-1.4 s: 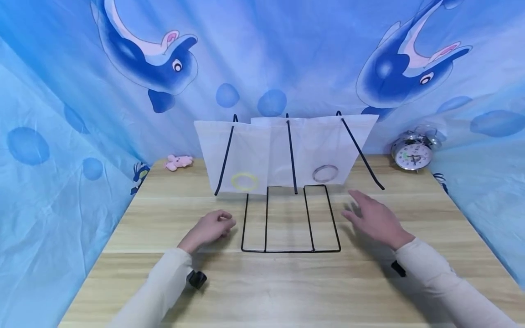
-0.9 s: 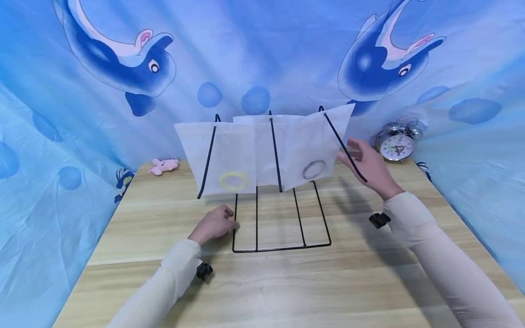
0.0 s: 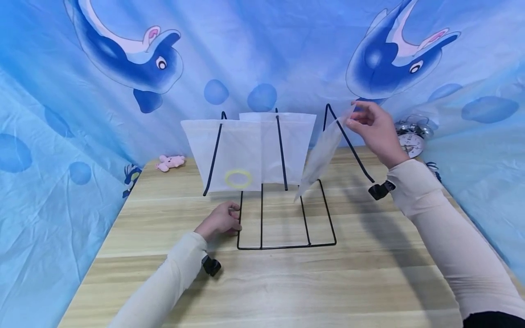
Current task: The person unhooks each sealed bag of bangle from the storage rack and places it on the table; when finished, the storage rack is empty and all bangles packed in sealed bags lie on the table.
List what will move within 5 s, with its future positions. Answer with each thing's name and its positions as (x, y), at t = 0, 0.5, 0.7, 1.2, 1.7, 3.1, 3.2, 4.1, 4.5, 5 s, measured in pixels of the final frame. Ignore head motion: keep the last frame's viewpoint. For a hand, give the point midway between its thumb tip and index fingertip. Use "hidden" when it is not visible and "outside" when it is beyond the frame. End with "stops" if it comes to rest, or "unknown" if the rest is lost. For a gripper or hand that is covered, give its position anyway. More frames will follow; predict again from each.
sealed bag with gray bangle: (322, 153) (333, 177) (336, 177) (341, 173) (353, 193) (376, 211) (378, 208) (383, 218) (377, 209) (370, 200)
right hand: (345, 111) (356, 134) (364, 139) (382, 151) (396, 162) (420, 177) (422, 177) (413, 176) (399, 167) (386, 162)

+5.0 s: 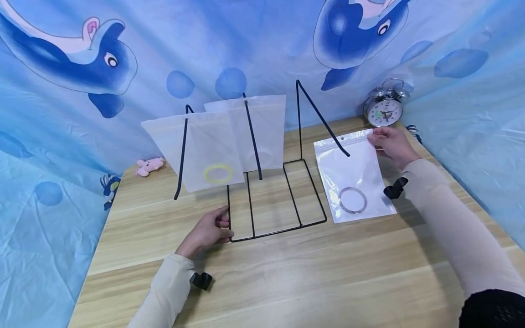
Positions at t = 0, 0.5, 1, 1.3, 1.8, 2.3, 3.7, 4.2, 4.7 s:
sealed bag with white bangle: (253, 134) (253, 134) (253, 134) (253, 134) (253, 134) (253, 134) (254, 134) (256, 137) (258, 145)
right hand: (366, 135) (358, 132) (359, 133) (359, 132) (359, 131) (350, 128) (275, 104) (276, 109) (281, 114)

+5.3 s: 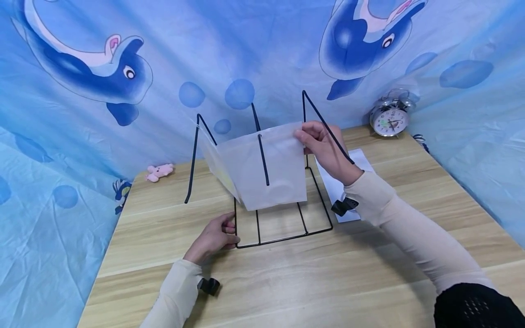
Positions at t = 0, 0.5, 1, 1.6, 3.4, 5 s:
sealed bag with white bangle: (265, 167) (270, 180) (274, 199) (277, 213) (398, 202) (406, 172)
right hand: (291, 133) (295, 147) (301, 159) (304, 171) (429, 158) (428, 134)

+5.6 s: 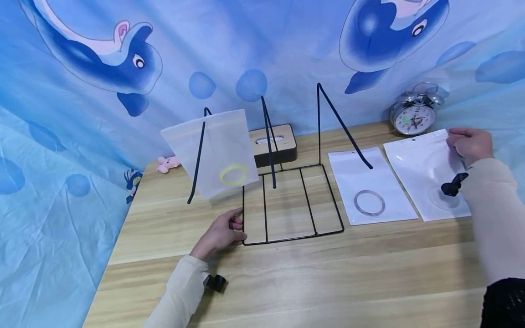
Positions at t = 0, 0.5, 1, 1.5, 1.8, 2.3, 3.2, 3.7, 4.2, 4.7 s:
left hand: (239, 224) (239, 224) (238, 224) (238, 224) (238, 224) (239, 223) (188, 186) (177, 154) (168, 130) (171, 134)

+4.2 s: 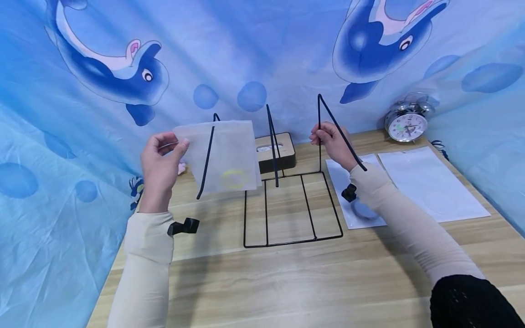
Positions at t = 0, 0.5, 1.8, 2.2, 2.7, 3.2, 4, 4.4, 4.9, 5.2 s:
sealed bag with yellow bangle: (220, 158) (225, 158) (219, 191) (218, 208) (219, 224) (215, 231) (207, 254) (205, 258) (208, 247) (208, 239)
left hand: (175, 137) (177, 141) (168, 173) (163, 187) (156, 204) (150, 216) (158, 220) (166, 218) (177, 210) (183, 204)

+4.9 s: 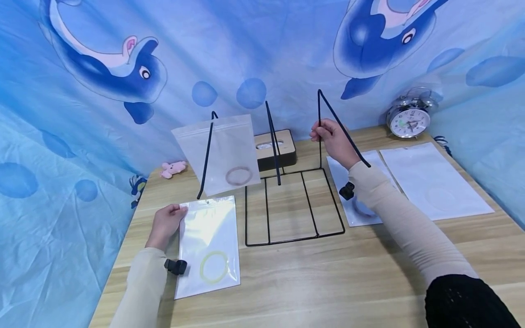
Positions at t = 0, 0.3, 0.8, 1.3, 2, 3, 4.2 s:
sealed bag with yellow bangle: (208, 246) (208, 238) (212, 225) stops
left hand: (177, 209) (183, 203) (188, 192) (187, 190) (182, 191) (169, 162) (159, 131)

